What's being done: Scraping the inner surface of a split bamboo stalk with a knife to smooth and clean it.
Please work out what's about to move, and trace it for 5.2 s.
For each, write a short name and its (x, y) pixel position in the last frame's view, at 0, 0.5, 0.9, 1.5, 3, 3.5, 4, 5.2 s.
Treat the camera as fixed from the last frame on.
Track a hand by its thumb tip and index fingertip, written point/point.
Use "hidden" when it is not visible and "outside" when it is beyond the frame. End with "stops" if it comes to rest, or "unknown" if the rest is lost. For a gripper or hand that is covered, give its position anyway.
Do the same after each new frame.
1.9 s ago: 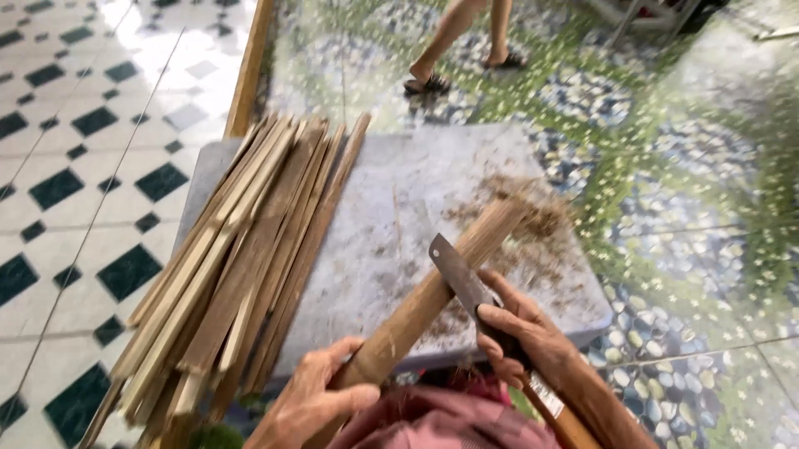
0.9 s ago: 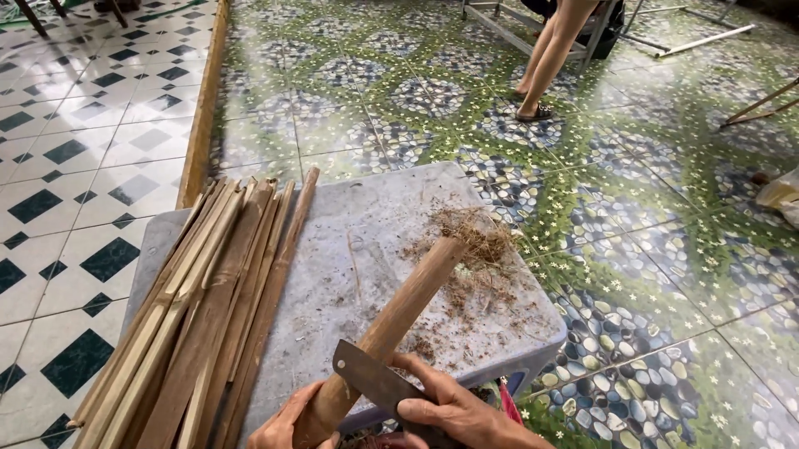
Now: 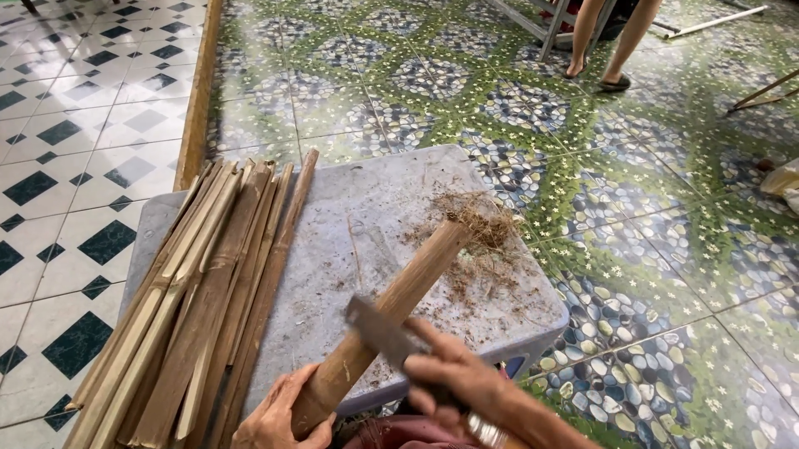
split bamboo stalk: (350, 362) (354, 360) (350, 368) (340, 371) (347, 376) (332, 388) (322, 391) (320, 356)
knife with wooden handle: (443, 389) (439, 397) (471, 370) (429, 386) (469, 405) (500, 339) (500, 336) (446, 388)
left hand: (325, 417)/(319, 360) (328, 413)/(321, 362) (332, 426)/(324, 370) (335, 411)/(324, 358) (336, 429)/(326, 371) (323, 438)/(321, 380) (312, 442)/(310, 383) (303, 412)/(291, 356)
right hand: (409, 364)/(394, 326) (402, 373)/(376, 341) (439, 336)/(422, 300) (402, 367)/(382, 330) (420, 365)/(408, 323) (465, 294)/(450, 277) (466, 291)/(459, 240) (409, 346)/(382, 315)

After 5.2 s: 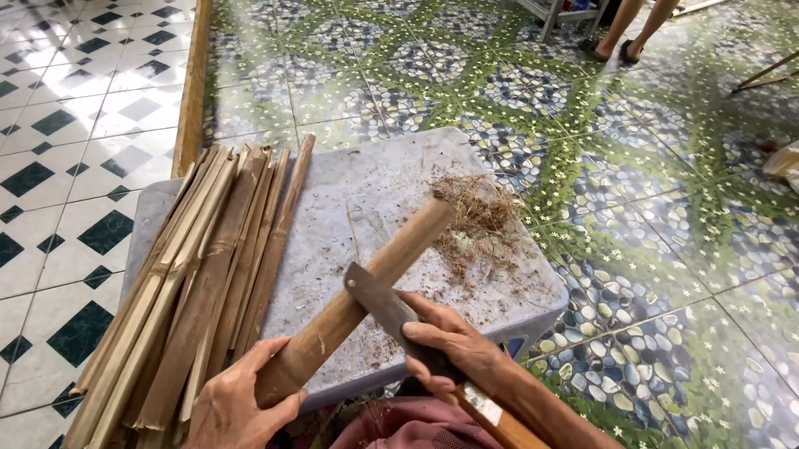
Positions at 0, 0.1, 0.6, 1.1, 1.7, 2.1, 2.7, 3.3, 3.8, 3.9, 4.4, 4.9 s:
split bamboo stalk: (318, 339) (321, 339) (320, 352) (328, 346) (332, 350) (336, 353) (335, 354) (335, 355) (329, 356) (326, 353) (322, 352) (307, 358)
knife with wooden handle: (443, 368) (437, 375) (435, 391) (430, 390) (444, 378) (441, 385) (458, 367) (466, 364) (477, 341) (465, 367) (464, 365) (499, 324)
left hand: (302, 395)/(289, 340) (299, 391)/(292, 335) (308, 397)/(307, 346) (322, 386)/(315, 342) (327, 391)/(320, 348) (332, 396)/(326, 352) (333, 396)/(325, 350) (329, 400)/(320, 352) (324, 390)/(316, 347) (325, 388)/(315, 347) (314, 381)/(311, 344) (299, 382)/(300, 346)
right hand: (405, 327)/(378, 298) (394, 332)/(376, 304) (393, 355)/(381, 311) (390, 354)/(374, 310) (404, 340)/(394, 297) (397, 347)/(391, 305) (416, 324)/(406, 284) (417, 315)/(407, 277) (442, 296)/(425, 273) (424, 319)/(411, 282) (424, 319)/(415, 282) (469, 275)/(455, 248)

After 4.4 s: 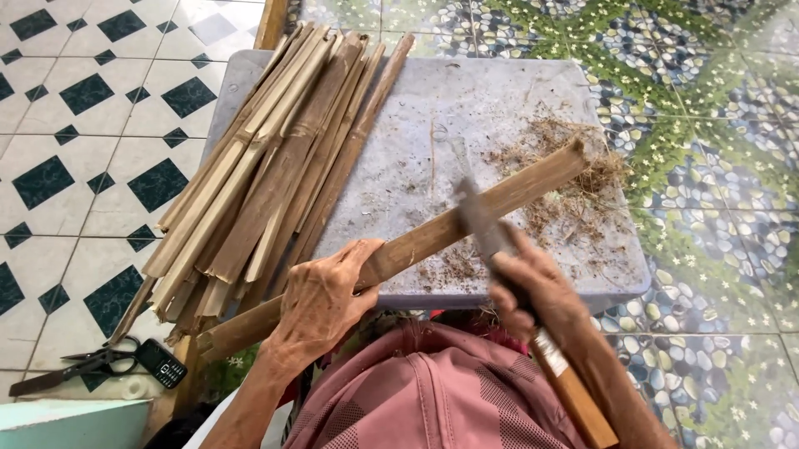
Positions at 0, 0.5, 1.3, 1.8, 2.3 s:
split bamboo stalk: (390, 258) (375, 259) (371, 256) stops
knife with wooden handle: (531, 314) (579, 287) (579, 289) (583, 281) (583, 271)
left hand: (375, 282)/(381, 247) (362, 279)/(372, 246) (353, 283)/(359, 239) (341, 288)/(360, 242) (346, 273)/(345, 244)
right hand: (504, 256)/(499, 219) (565, 226)/(554, 194) (563, 230)/(552, 198) (568, 229)/(553, 198) (575, 218)/(582, 167)

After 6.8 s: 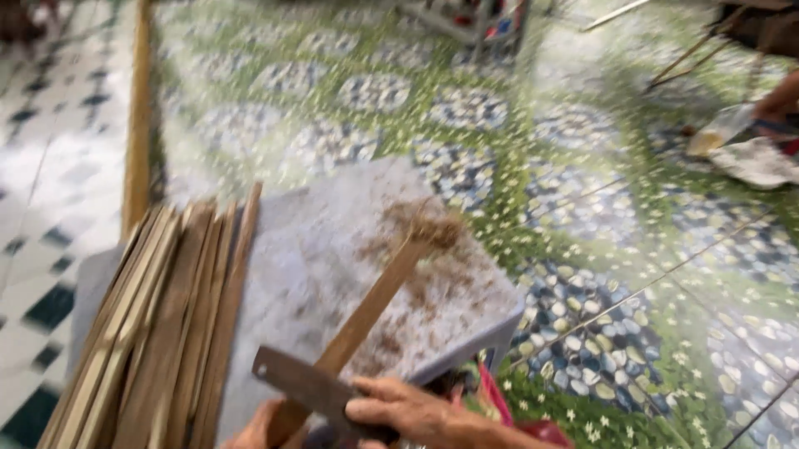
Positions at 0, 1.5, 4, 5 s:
split bamboo stalk: (331, 362) (303, 405) (334, 369) (317, 388)
knife with wooden handle: (375, 422) (417, 358) (411, 369) (398, 428)
left hand: (307, 426)/(302, 401) (303, 444)/(285, 419) (304, 386)/(347, 424) outside/(316, 388)
right hand: (344, 407)/(336, 415) (389, 325)/(380, 329) (392, 339)/(378, 334) (365, 402)/(361, 413)

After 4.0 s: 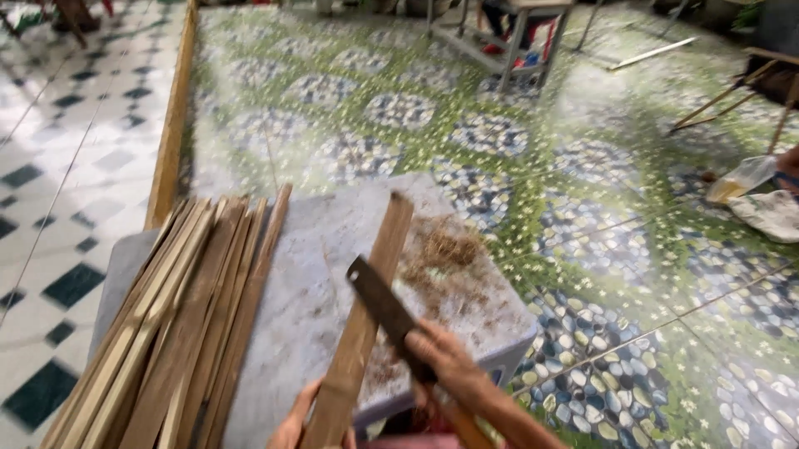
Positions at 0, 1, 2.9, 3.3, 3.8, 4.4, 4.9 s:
split bamboo stalk: (350, 364) (338, 377) (342, 361) (311, 402) stops
knife with wooden handle: (424, 372) (410, 426) (413, 375) (401, 322) (385, 340) (383, 333) (381, 339)
left hand: (320, 377)/(358, 419) (322, 447)/(336, 377) (317, 424)/(333, 378) (315, 424)/(331, 376) (318, 432)/(331, 379) stops
right hand: (410, 341)/(395, 335) (381, 397)/(375, 407) (385, 348)/(376, 348) (381, 322)/(372, 303) (353, 341)/(354, 310) (350, 344)/(347, 313) (348, 351)/(343, 318)

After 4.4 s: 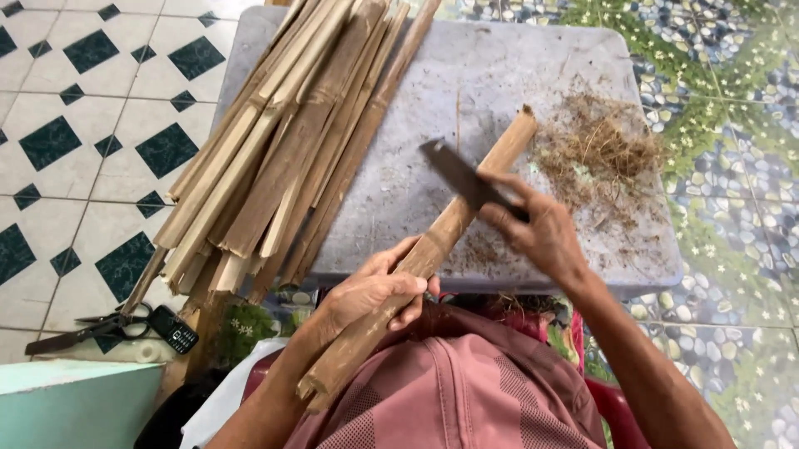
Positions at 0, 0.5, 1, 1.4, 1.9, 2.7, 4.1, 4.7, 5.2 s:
knife with wooden handle: (518, 218) (513, 224) (496, 249) (505, 228) (490, 252) (488, 273) (537, 232) (523, 248) (534, 230)
left hand: (426, 288)/(446, 243) (423, 289)/(441, 243) (424, 286)/(436, 241) (424, 285)/(435, 241) (418, 286)/(433, 240) (417, 288)/(430, 239) (421, 275)/(439, 242) (434, 291)/(452, 255) (432, 294)/(448, 256)
right hand: (476, 215)/(481, 179) (471, 221)/(475, 183) (458, 245)/(459, 207) (468, 230)/(470, 196) (456, 248)/(455, 211) (457, 260)/(449, 220) (513, 228)/(507, 206) (511, 245)/(508, 241) (523, 230)/(514, 223)

